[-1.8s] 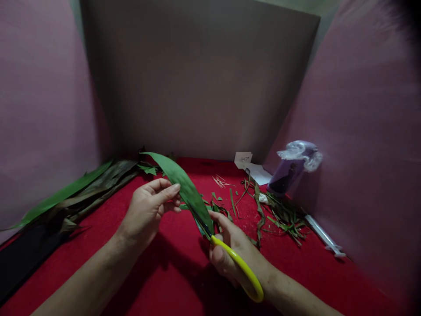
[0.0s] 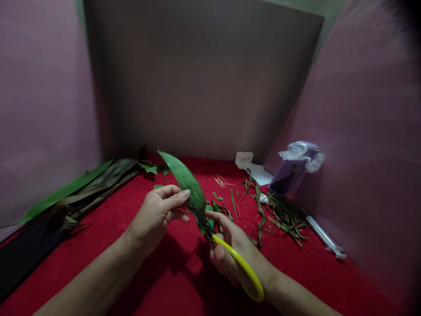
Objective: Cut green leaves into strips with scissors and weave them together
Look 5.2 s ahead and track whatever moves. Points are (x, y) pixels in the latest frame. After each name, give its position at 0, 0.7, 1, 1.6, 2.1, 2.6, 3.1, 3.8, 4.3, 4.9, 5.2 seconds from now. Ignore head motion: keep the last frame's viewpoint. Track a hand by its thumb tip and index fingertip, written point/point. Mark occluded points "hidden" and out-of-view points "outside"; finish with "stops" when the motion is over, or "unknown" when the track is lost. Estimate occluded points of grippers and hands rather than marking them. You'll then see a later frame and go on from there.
long green leaf: (189, 184) (186, 185) (183, 186) (186, 187) (186, 187) (188, 190) stops
left hand: (191, 192)/(189, 200) (186, 185)/(190, 190) (181, 179)/(185, 188) (187, 186)/(191, 201) (187, 190)/(188, 205) (189, 190)/(189, 203) (192, 192)/(191, 207) (193, 193)/(193, 209) (193, 195)/(194, 206) (193, 195)/(192, 203) (185, 184)/(188, 190)
right hand: (216, 250)/(204, 217) (212, 254)/(204, 218) (215, 255)/(203, 218) (214, 255)/(202, 221) (217, 257)/(203, 219) (205, 258)/(213, 230) (201, 260)/(215, 233) (202, 260)/(213, 234) (199, 268)/(211, 234) (201, 263)/(215, 230) (201, 261)/(215, 231)

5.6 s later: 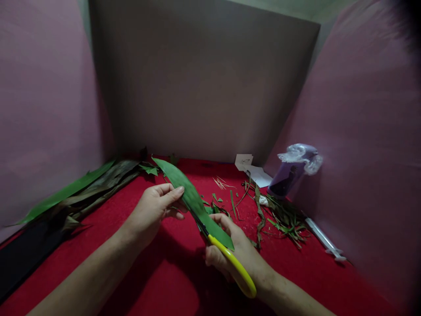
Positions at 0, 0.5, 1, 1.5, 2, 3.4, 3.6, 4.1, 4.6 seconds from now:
long green leaf: (191, 197) (192, 199) (193, 200) (192, 200) (193, 201) (185, 187) (184, 186) (186, 187) (190, 188)
yellow-handled scissors: (222, 249) (221, 250) (221, 251) (220, 251) (221, 250) (212, 246) (213, 248) (216, 250) (216, 253)
left hand: (187, 189)/(188, 197) (187, 190)/(188, 200) (188, 190)/(188, 201) (188, 192)/(190, 202) (189, 193)/(191, 203) (191, 192)/(187, 203) (192, 192)/(189, 203) stops
right hand: (201, 254)/(207, 226) (209, 255)/(203, 226) (211, 263)/(202, 225) (210, 259)/(204, 225) (207, 257)/(204, 223) (199, 259)/(200, 222) (197, 261)/(203, 229) (198, 254)/(204, 234) (196, 256)/(198, 233)

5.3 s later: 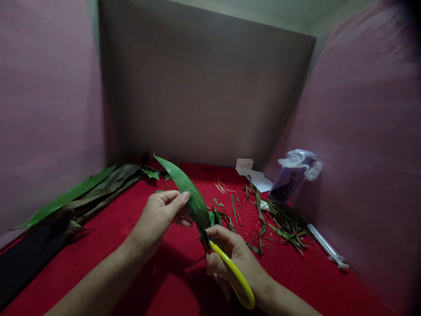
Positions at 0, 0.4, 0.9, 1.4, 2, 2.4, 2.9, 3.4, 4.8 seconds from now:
long green leaf: (191, 193) (191, 195) (192, 196) (192, 195) (191, 196) (193, 197) (196, 198) stops
left hand: (192, 193)/(193, 209) (191, 193)/(194, 208) (193, 197)/(197, 211) (187, 188)/(188, 200) (187, 190)/(188, 201) (189, 193)/(191, 205) (192, 196)/(194, 207) (185, 189)/(184, 200) (192, 195)/(187, 207)
right hand: (203, 258)/(205, 242) (206, 259)/(203, 244) (209, 257)/(205, 243) (210, 256)/(205, 244) (215, 257)/(204, 244) stops

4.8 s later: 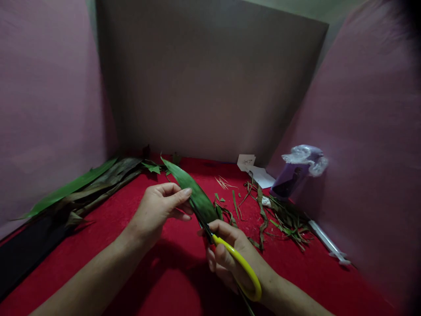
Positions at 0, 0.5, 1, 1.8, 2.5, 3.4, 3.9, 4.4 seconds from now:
long green leaf: (197, 195) (196, 193) (196, 194) (198, 194) (198, 194) (198, 195) (201, 192) (205, 189)
left hand: (193, 189)/(188, 201) (190, 187)/(187, 197) (190, 186)/(187, 197) (191, 187)/(186, 197) (194, 189)/(187, 199) (192, 192)/(185, 202) (194, 189)/(190, 202) (209, 206)/(203, 212)

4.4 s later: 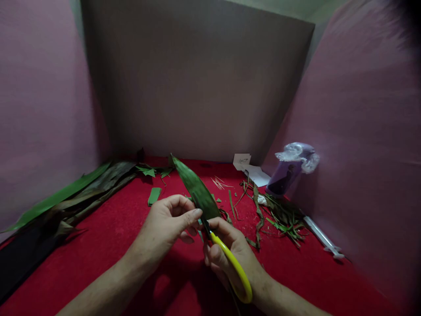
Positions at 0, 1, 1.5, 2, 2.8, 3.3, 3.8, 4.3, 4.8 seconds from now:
long green leaf: (199, 191) (194, 199) stops
left hand: (203, 209)/(197, 216) (186, 191)/(185, 199) (187, 192)/(186, 202) (188, 192)/(185, 201) (188, 193)/(186, 202) (185, 190)/(184, 198) (187, 194)/(183, 203) (186, 192)/(183, 200) (185, 190)/(184, 198)

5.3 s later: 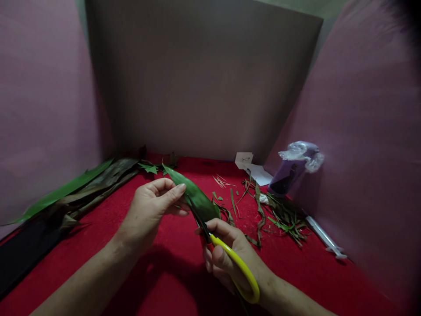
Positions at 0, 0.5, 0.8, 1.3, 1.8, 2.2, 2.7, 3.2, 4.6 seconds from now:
yellow-handled scissors: (223, 248) (223, 247) (223, 247) (222, 247) (222, 247) (224, 241) stops
right hand: (214, 249)/(202, 234) (216, 253)/(203, 235) (216, 249)/(202, 234) (216, 251)/(203, 235) (214, 247)/(203, 235) (217, 240)/(205, 230) (215, 237)/(203, 231) (216, 237)/(205, 230) (211, 241)/(205, 230)

